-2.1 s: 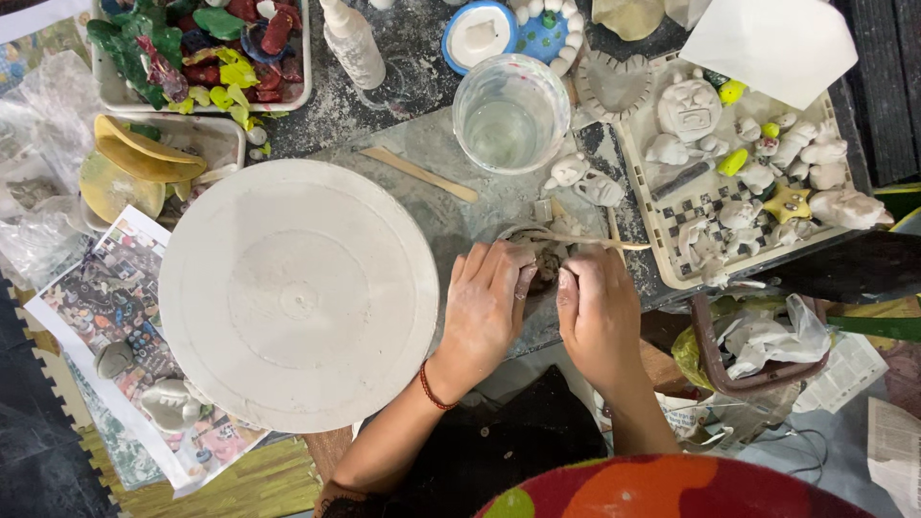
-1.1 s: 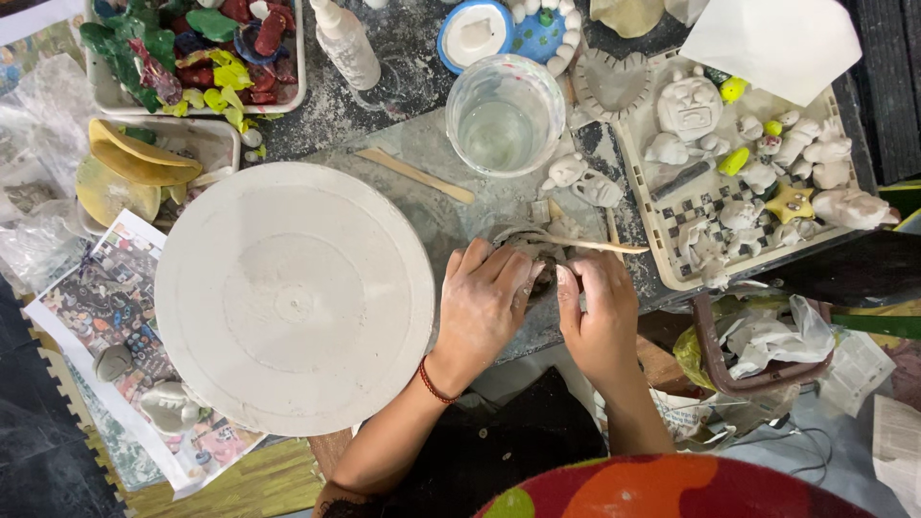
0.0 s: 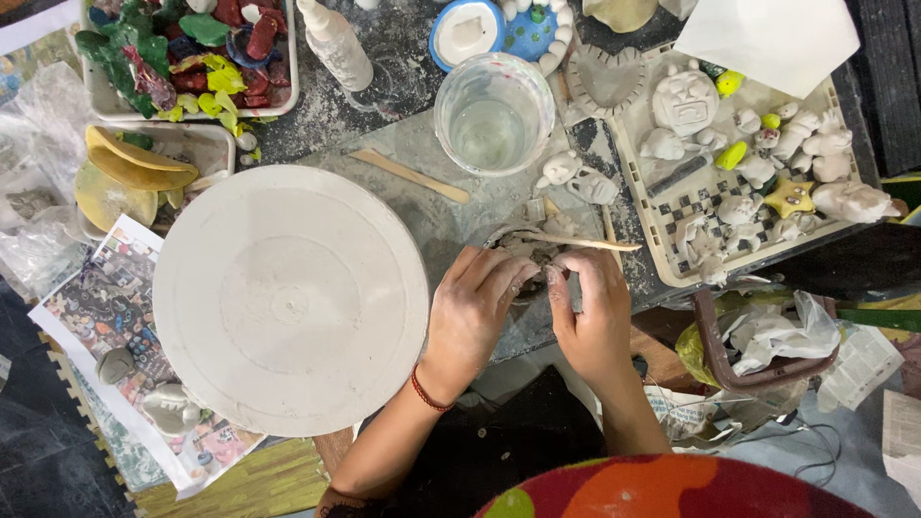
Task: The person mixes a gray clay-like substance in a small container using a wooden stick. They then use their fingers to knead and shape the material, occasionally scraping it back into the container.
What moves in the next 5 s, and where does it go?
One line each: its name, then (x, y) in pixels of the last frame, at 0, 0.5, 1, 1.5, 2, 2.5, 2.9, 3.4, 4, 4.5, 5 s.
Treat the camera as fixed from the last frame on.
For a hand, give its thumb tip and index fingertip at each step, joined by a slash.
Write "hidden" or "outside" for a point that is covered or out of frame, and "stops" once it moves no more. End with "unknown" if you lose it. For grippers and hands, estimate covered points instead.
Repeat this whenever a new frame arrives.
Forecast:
left hand: (529, 279)/(527, 261) (532, 265)/(526, 258) (535, 281)/(525, 273) (521, 278)/(521, 251) (519, 281)/(527, 252) (516, 286)/(521, 255) (513, 290)/(522, 257) (512, 292)/(522, 261) (515, 286)/(520, 258) (515, 278)/(523, 246) (502, 282)/(515, 247)
right hand: (553, 273)/(562, 261) (551, 273)/(560, 262) (552, 274)/(562, 263) (553, 274)/(558, 262) (552, 272)/(559, 253) (542, 272)/(554, 255) (546, 276)/(549, 258) (546, 270)/(553, 257) (542, 269)/(547, 258) (547, 265)/(551, 249) (547, 268)/(542, 242)

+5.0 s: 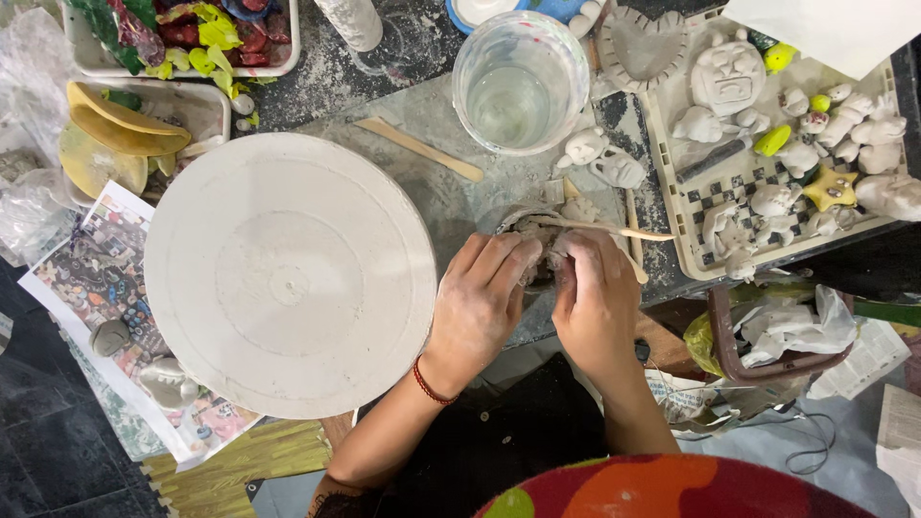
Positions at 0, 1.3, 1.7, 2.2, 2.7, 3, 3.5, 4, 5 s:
left hand: (517, 276)/(535, 242) (517, 274)/(536, 242) (522, 277)/(543, 244) (538, 279)/(535, 259) (525, 279)/(539, 254) (523, 277)/(536, 247) (541, 270)/(551, 241) (556, 282)/(563, 242) (547, 288)/(558, 253)
right hand: (567, 263)/(565, 237) (564, 260)/(568, 248) (568, 266)/(575, 249) (576, 264)/(582, 249) (572, 266)/(580, 250) (573, 264)/(582, 251) (571, 265)/(586, 253) (577, 266)/(582, 260) (568, 278)/(575, 271)

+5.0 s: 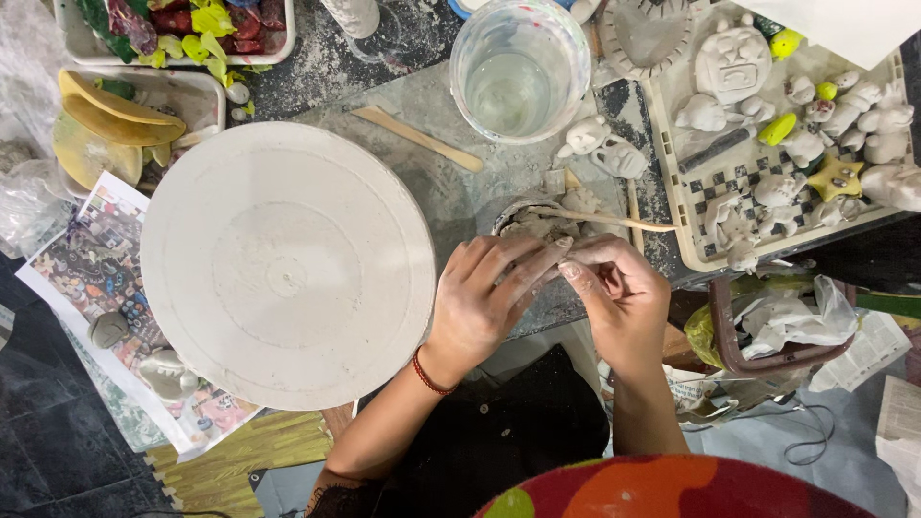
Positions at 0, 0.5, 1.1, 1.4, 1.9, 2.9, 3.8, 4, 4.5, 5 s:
small piece of gray clay: (564, 250) (559, 275) (561, 286) (564, 280) (562, 279) (540, 255) (548, 270) (551, 267) (552, 253) (539, 249)
left hand: (545, 280)/(556, 244) (554, 277)/(547, 273) (550, 290)/(560, 271) (557, 288)/(562, 287) (557, 290)/(557, 290) (530, 257)/(528, 241) (542, 284)/(544, 280) (543, 287)/(548, 280) (542, 279)/(544, 246) (527, 265)/(523, 240)
right hand: (567, 271)/(574, 263) (562, 276)/(579, 267) (557, 288)/(561, 283) (569, 279)/(573, 282) (569, 281)/(560, 279) (546, 259)/(572, 268) (553, 273)/(553, 276) (561, 273)/(549, 269) (558, 261)/(566, 252) (554, 255)/(563, 249)

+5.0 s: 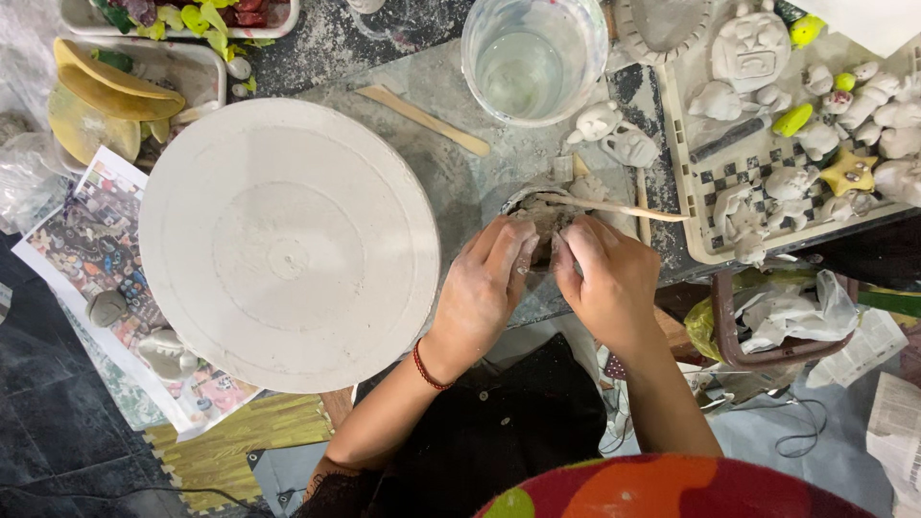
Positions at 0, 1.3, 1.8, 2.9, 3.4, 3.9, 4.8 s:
small piece of gray clay: (544, 237) (547, 244) (569, 246) hidden hidden (681, 300) (560, 280)
left hand: (531, 253)/(529, 227) (542, 249)/(539, 241) (549, 256)/(553, 227) (715, 271)/(767, 195) (745, 219)/(772, 189) (670, 305)/(667, 304) (555, 288)/(556, 275)
right hand: (559, 244)/(568, 238) (560, 250)/(564, 238) (575, 256)/(580, 245) (823, 154)/(856, 110) (814, 184)/(836, 180) (662, 309)/(706, 302) (567, 288)/(566, 290)

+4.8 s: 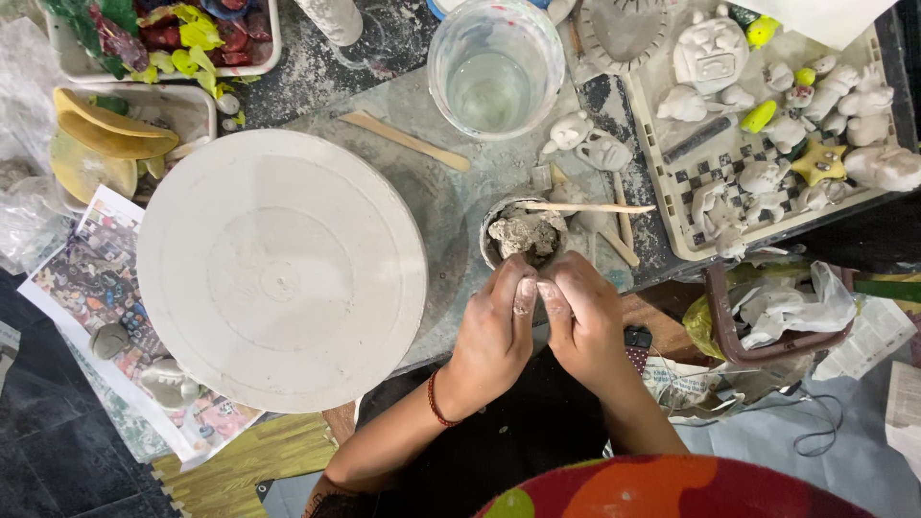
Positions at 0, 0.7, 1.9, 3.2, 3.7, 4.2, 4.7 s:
small piece of gray clay: (537, 276) (548, 248) hidden hidden (529, 249) (540, 240) hidden
left hand: (533, 284)/(533, 272) (544, 258)/(534, 240) (474, 244)/(481, 246) stops
right hand: (544, 283)/(544, 286) (560, 248)/(560, 249) (551, 253)/(550, 244) (538, 242)/(546, 243) (543, 244)/(550, 239) (555, 242)/(557, 239) (550, 248)/(561, 251)

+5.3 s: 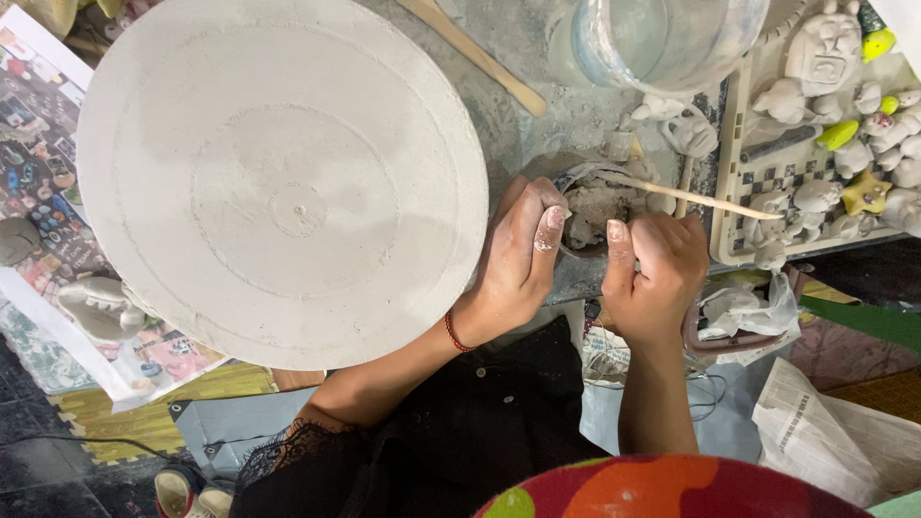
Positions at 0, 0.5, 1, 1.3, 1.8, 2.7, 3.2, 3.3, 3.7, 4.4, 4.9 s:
small piece of gray clay: hidden hidden hidden hidden hidden (615, 240) (620, 228) (620, 232) (616, 232) (598, 254) (591, 262)
left hand: (557, 210)/(561, 215) (560, 210)/(562, 216) (559, 210)/(560, 218) (560, 211)/(562, 220) (563, 212)/(566, 219) (565, 209)/(566, 215) (567, 215)/(570, 209) (570, 218)/(576, 207) (582, 226)/(584, 222) (594, 258)/(603, 236) (589, 268)/(582, 258)
right hand: (614, 221)/(633, 255) (622, 233)/(628, 239) (616, 235)/(626, 244) (614, 236)/(631, 261) (610, 230)/(632, 261) (613, 245)/(630, 242) (617, 245)/(622, 234) (616, 248)/(625, 240) (615, 249)/(625, 245) (605, 249)/(614, 252) (590, 262)/(600, 260)

